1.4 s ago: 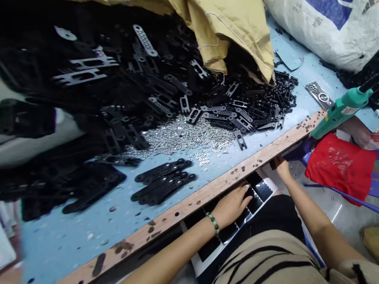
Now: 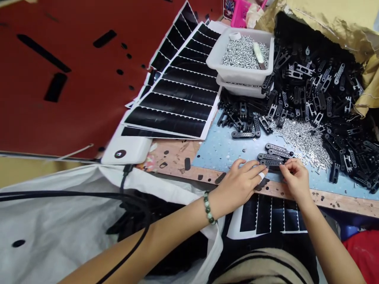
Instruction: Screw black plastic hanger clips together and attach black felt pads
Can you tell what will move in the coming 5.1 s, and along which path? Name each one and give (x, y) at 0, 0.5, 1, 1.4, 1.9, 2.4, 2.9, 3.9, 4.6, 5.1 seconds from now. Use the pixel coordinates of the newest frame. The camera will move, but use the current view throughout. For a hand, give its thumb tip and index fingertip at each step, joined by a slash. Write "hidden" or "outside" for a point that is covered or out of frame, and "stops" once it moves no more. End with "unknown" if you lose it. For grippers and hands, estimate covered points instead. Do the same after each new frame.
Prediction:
strip of black felt pads: (261, 183) (265, 180) (254, 179) (255, 180) (257, 179) (259, 172) (253, 177) hidden hidden hidden
left hand: (254, 182)/(269, 174) (261, 178)/(272, 170) (255, 177)/(266, 167) (253, 180)/(266, 170) (254, 178)/(267, 168) (254, 173)/(266, 166) (255, 174)/(264, 164) (252, 171)/(266, 161) (267, 170)/(273, 160) (271, 170)/(274, 159)
right hand: (282, 164)/(283, 174) (280, 166)/(289, 168) (279, 160)/(279, 160) (274, 160)/(274, 163) (274, 162)/(274, 164) (266, 175)/(262, 171) (273, 157)/(272, 158) (270, 160)/(271, 152) (283, 151)/(281, 152) (281, 151)/(279, 152)

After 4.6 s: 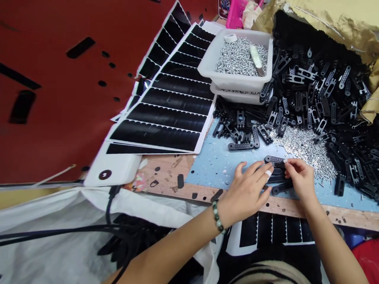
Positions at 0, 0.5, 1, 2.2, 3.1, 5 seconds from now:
left hand: (270, 186)/(275, 173) (274, 186)/(277, 173) (273, 187)/(278, 169) (268, 176)/(273, 163) (277, 190)/(275, 156) unknown
right hand: (286, 164)/(284, 164) (284, 164)/(282, 164) (283, 169)/(287, 159) (282, 156)/(280, 158) (295, 165)/(303, 150) unknown

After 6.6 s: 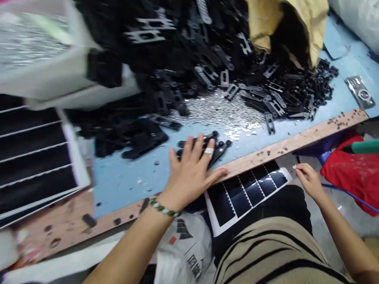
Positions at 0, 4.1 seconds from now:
left hand: (224, 166)/(215, 139) (279, 231)/(284, 213)
right hand: (297, 171)/(294, 171) (304, 169)/(306, 161)

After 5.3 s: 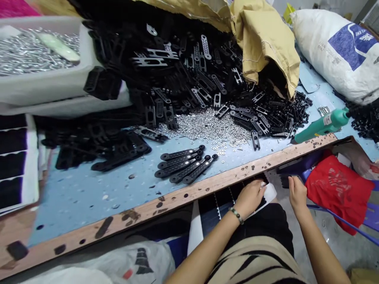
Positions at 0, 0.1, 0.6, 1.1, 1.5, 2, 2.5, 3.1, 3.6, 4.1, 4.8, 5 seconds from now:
bunch of assembled black plastic hanger clips: (185, 165) (185, 165) (185, 165) (185, 165) (182, 173) (171, 173) (154, 177) (171, 176) (173, 175) (173, 176) (144, 178) (144, 178)
strip of black felt pads: (285, 182) (279, 176) (191, 171) (174, 221) (176, 218) (170, 214) (129, 212) (160, 223) (162, 222) (160, 221) (106, 220) (178, 192)
left hand: (267, 185)/(270, 188) (267, 175)/(279, 191) (202, 172)/(210, 159) (164, 215)/(182, 196) (170, 210)/(186, 195) (171, 210)/(184, 194) (131, 212)/(155, 187) (164, 217)/(172, 195) (166, 217)/(172, 195) (162, 215)/(172, 193) (107, 215)/(130, 184) (128, 211)/(145, 187)
right hand: (289, 179)/(286, 182) (282, 178)/(282, 179) (211, 169)/(208, 152) (192, 175)/(203, 159) (196, 178)/(200, 178) (182, 191)/(179, 181) (154, 204)/(145, 202) (180, 177)/(184, 179) (181, 176)/(186, 179) (182, 175)/(185, 178) (147, 196)/(143, 198) (167, 172)/(172, 175)

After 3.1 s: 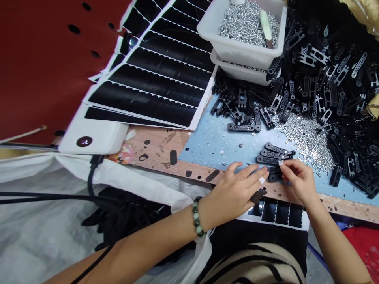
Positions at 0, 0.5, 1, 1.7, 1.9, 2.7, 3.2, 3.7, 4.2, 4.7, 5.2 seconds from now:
bunch of assembled black plastic hanger clips: (275, 161) (276, 161) (275, 161) (274, 158) (274, 158) (274, 154) (277, 155) (271, 155) (271, 154) (279, 155) (274, 156)
strip of black felt pads: (258, 196) (258, 196) (258, 195) (245, 176) (282, 183) (279, 181) (284, 181) (280, 181) (280, 182) (281, 180) (283, 179)
left hand: (260, 193)/(270, 178) (260, 193)/(270, 178) (260, 190)/(271, 177) (246, 172)/(264, 157) (249, 173)/(262, 161) (252, 177)/(266, 166) (248, 169)/(265, 150) (251, 174)/(266, 160) (259, 174)/(269, 159) (262, 170)/(268, 159) (264, 168)/(272, 155)
right hand: (281, 167)/(279, 168) (282, 166)/(279, 168) (282, 166)/(279, 168) (275, 177)/(270, 177) (282, 160)/(279, 162) (275, 159)/(280, 154) (284, 167)/(278, 166) (278, 153)/(273, 155) (276, 152)/(274, 154) (273, 174)/(271, 176) (281, 149)/(280, 150)

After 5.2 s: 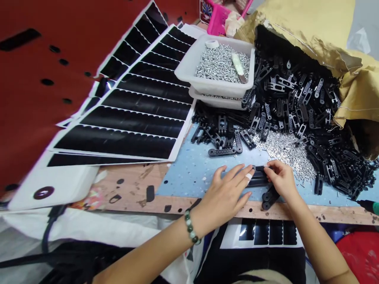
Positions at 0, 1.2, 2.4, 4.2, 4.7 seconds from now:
small black plastic clip piece: hidden hidden hidden (340, 142) (285, 176)
left hand: (249, 190)/(257, 176) (259, 194)/(263, 170) outside/(172, 265) outside (292, 183)/(286, 177)
right hand: (265, 168)/(265, 169) (263, 195)/(259, 177) (253, 148)/(251, 140) (338, 144)/(338, 139) (295, 178)/(288, 180)

